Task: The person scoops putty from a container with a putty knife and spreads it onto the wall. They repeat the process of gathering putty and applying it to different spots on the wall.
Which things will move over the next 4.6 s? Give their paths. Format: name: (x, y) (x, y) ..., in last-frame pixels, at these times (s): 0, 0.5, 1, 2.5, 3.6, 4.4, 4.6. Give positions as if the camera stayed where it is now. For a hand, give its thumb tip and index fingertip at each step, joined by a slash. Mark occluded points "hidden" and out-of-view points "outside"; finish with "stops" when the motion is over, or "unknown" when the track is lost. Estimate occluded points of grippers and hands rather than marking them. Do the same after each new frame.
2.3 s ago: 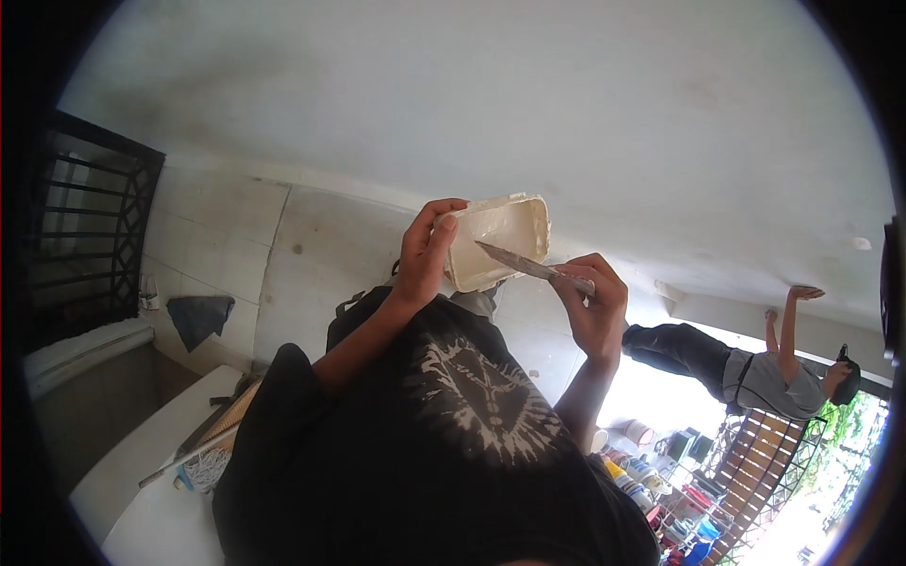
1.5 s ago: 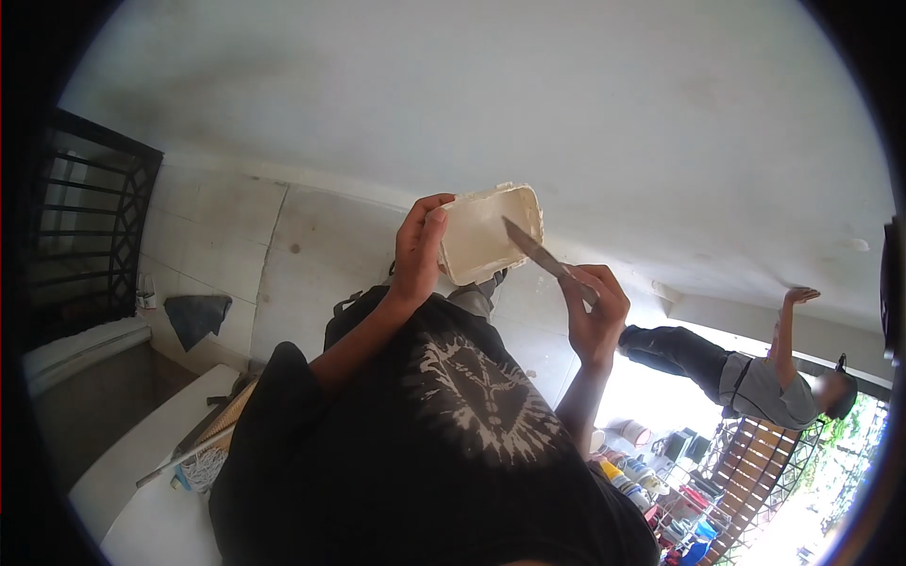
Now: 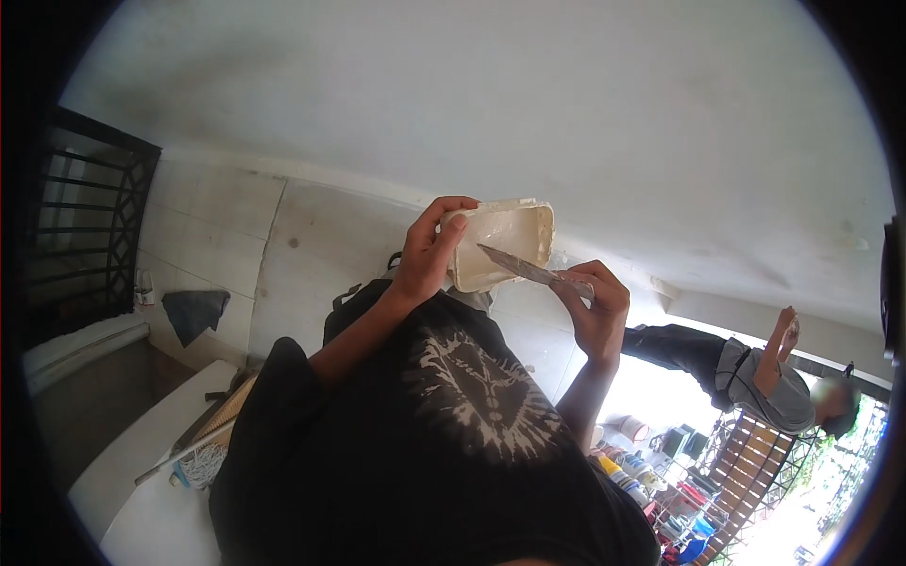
cream plastic putty container: (500, 243) (499, 250) (494, 253) (476, 241) (463, 207) (497, 188) (529, 173)
red putty-stained putty knife: (529, 270) (517, 277) (525, 277) (532, 257) (517, 218) (592, 196) (617, 194)
left hand: (462, 216)/(475, 207) (458, 223)/(471, 213) (454, 224)/(468, 214) (441, 209)/(455, 203) (421, 184)/(441, 179) (492, 185)/(471, 154) (527, 184)/(499, 150)
right hand: (555, 285)/(557, 271) (546, 290)/(548, 285) (553, 289)/(555, 283) (560, 266)/(552, 274) (544, 237)/(538, 231) (602, 219)/(593, 211) (623, 216)/(616, 210)

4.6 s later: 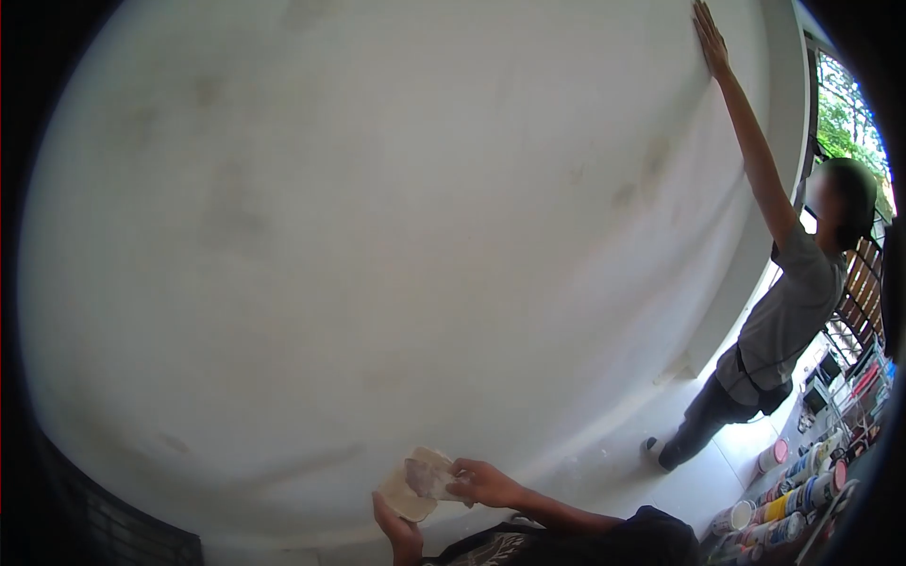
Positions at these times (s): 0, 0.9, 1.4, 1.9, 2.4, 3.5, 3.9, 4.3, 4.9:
cream plastic putty container: (408, 490) (430, 472) (432, 466) (451, 461) (448, 472) (405, 489) (407, 490) (410, 490) (403, 491)
red putty-stained putty knife: (435, 477) (459, 448) (487, 442) (540, 352) (593, 132) (487, 139) (492, 109) (495, 116) (472, 131)
left hand: (406, 501)/(381, 488) (399, 479)/(408, 463) (399, 490)/(412, 471) (410, 482)/(426, 463) (410, 496)/(421, 476) (368, 515)/(383, 493) (368, 515)/(380, 493) (373, 515)/(385, 493) (364, 517)/(379, 495)
right hand: (448, 487)/(450, 482) (472, 443)/(475, 444) (499, 441)/(500, 442) (563, 353)/(559, 357) (604, 157)/(598, 149) (513, 165)/(507, 149) (524, 139)/(518, 121) (527, 141)/(520, 124) (507, 155)/(497, 139)

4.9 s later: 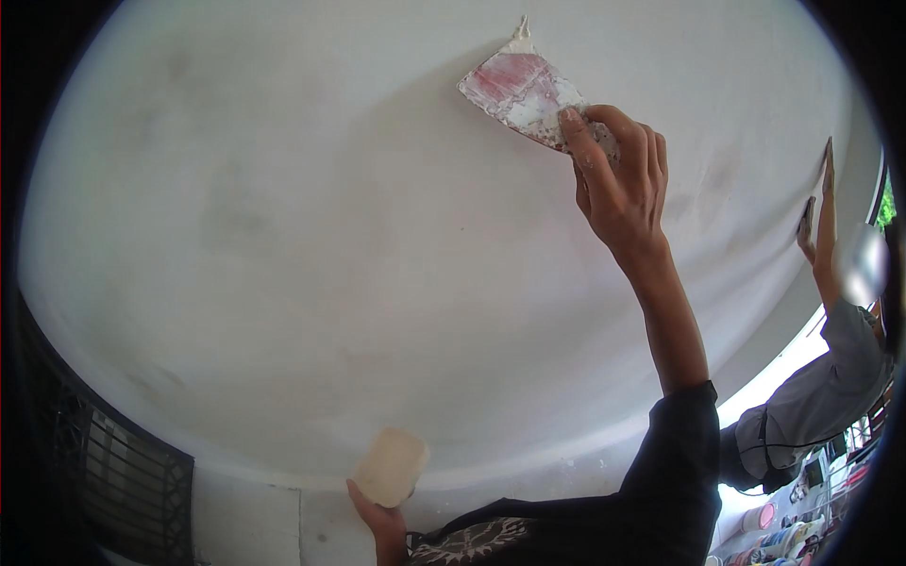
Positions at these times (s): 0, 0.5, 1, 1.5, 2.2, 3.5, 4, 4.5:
cream plastic putty container: (391, 467) (400, 466) (409, 462) (398, 471) (407, 471) (371, 467) (393, 439) (392, 443)
red putty-stained putty knife: (531, 102) (530, 157) (425, 481) (429, 483) (436, 461) (594, 36) outside outside
left hand: (345, 484)/(366, 465) (355, 483)/(373, 465) (365, 485)/(375, 469) (357, 491)/(366, 477) (368, 488)/(378, 474) (324, 483)/(342, 463) (341, 456)/(362, 435) (344, 461)/(361, 441)
right hand: (570, 139)/(559, 118) (569, 208)/(560, 189) (463, 476)/(445, 475) (460, 475)/(444, 471) (454, 468)/(453, 464) (634, 47)/(646, 58) outside/(632, 6) (645, 2)/(643, 21)

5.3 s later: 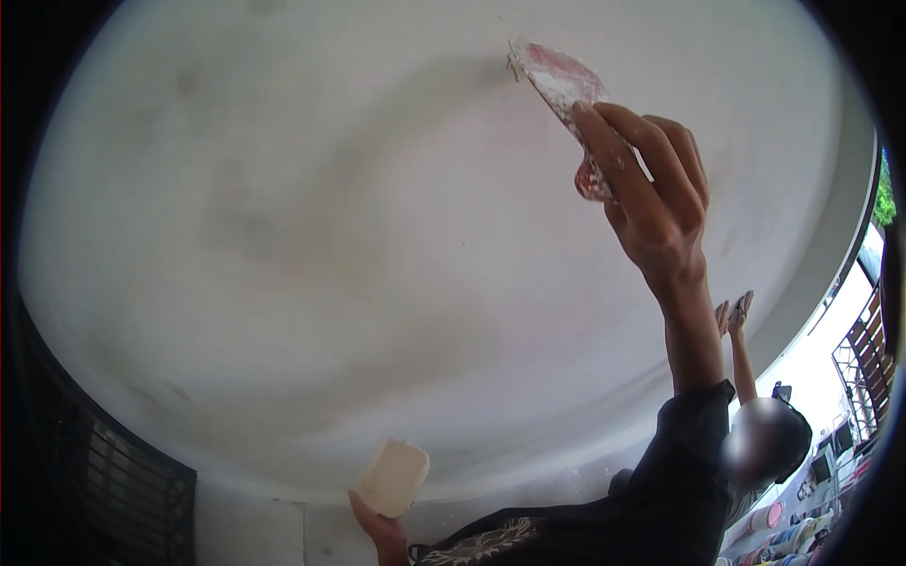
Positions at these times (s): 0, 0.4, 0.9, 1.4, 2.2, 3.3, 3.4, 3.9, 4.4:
cream plastic putty container: (392, 478) (384, 480) (374, 475) (385, 477) (399, 480) (428, 470) (425, 471) (410, 479) (405, 473)
red putty-stained putty knife: (572, 102) (549, 123) (508, 115) (527, 112) (601, 76) (648, 117) (620, 105) (627, 125) (609, 93)
left hand: (348, 494)/(366, 477) (343, 497)/(360, 480) (332, 490)/(350, 475) (341, 492)/(358, 476) (353, 499)/(370, 481) (383, 492)/(398, 473) unknown
right hand: (579, 153)/(584, 114) (564, 164)/(561, 132) (522, 164)/(515, 128) (537, 161)/(533, 125) (606, 123)/(610, 85) (651, 162)/(660, 127) (626, 160)/(632, 123) (618, 178)/(633, 142) (613, 142)/(617, 104)

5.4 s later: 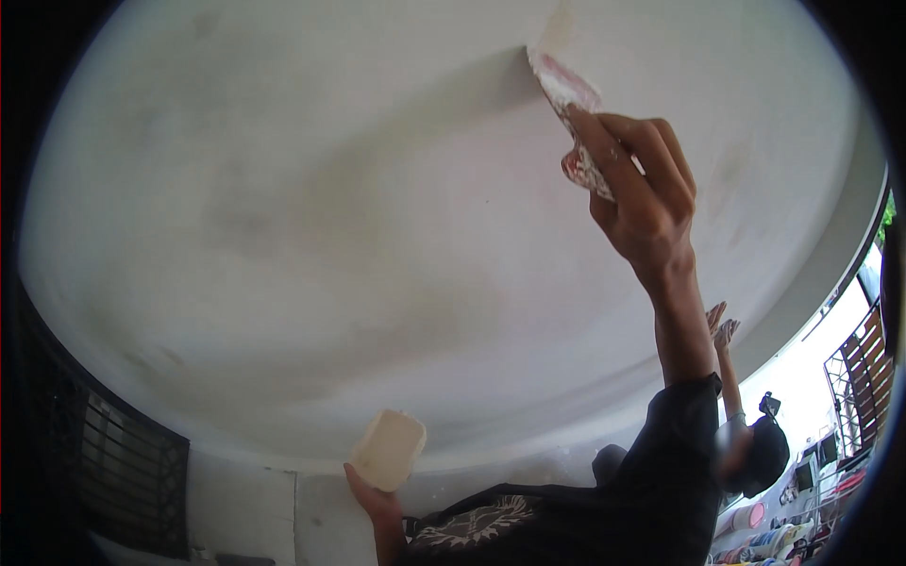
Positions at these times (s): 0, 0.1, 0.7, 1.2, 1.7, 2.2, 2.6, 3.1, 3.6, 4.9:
cream plastic putty container: (389, 450) (389, 449) (380, 451) (374, 458) (398, 443) (396, 440) (389, 435) (393, 422) (409, 439) hidden
red putty-stained putty knife: (572, 102) (578, 103) (534, 63) (510, 86) (562, 101) (656, 92) (542, 97) (544, 90) (595, 77) (637, 92)
left hand: (345, 467)/(362, 450) (345, 466)/(362, 449) (337, 468)/(355, 451) (331, 475)/(349, 457) (354, 460)/(371, 442) (351, 456)/(367, 440) (346, 451)/(363, 434) (350, 438)/(365, 423) (362, 455)/(378, 437) unknown
right hand: (587, 147)/(582, 112) (588, 147)/(584, 112) (538, 123)/(543, 86) (518, 140)/(518, 107) (574, 144)/(581, 123) (669, 118)/(665, 110) (571, 128)/(568, 121) (578, 102)/(590, 117) (641, 88)/(657, 109) (698, 144)/(676, 110)

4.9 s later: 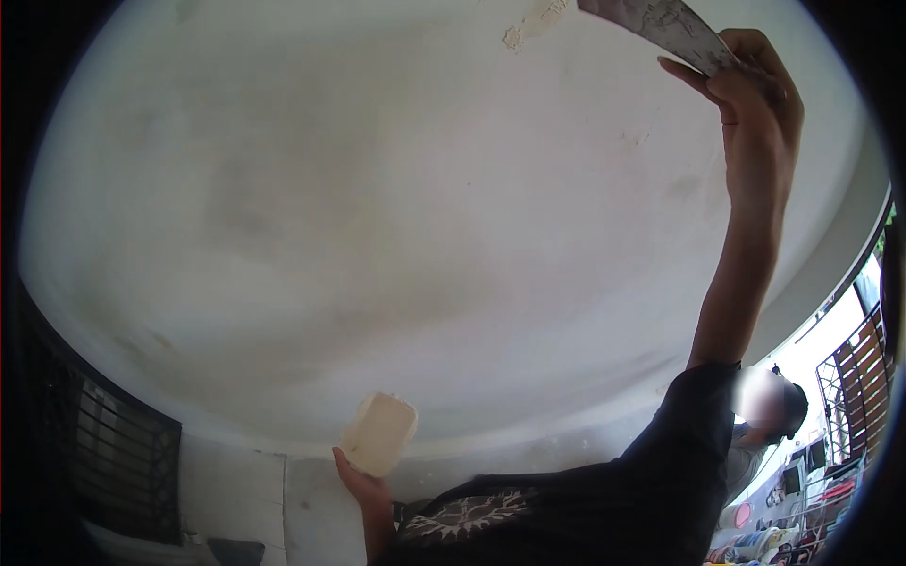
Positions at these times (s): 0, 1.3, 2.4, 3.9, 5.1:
cream plastic putty container: hidden (359, 448) (307, 437) (347, 421) (386, 429)
red putty-stained putty knife: (668, 24) (700, 21) (518, 31) (665, 250) (614, 196)
right hand: (721, 70)/(702, 40) (710, 38)/outside (565, 82)/(541, 46) (671, 288)/(683, 263) (592, 241)/(601, 219)

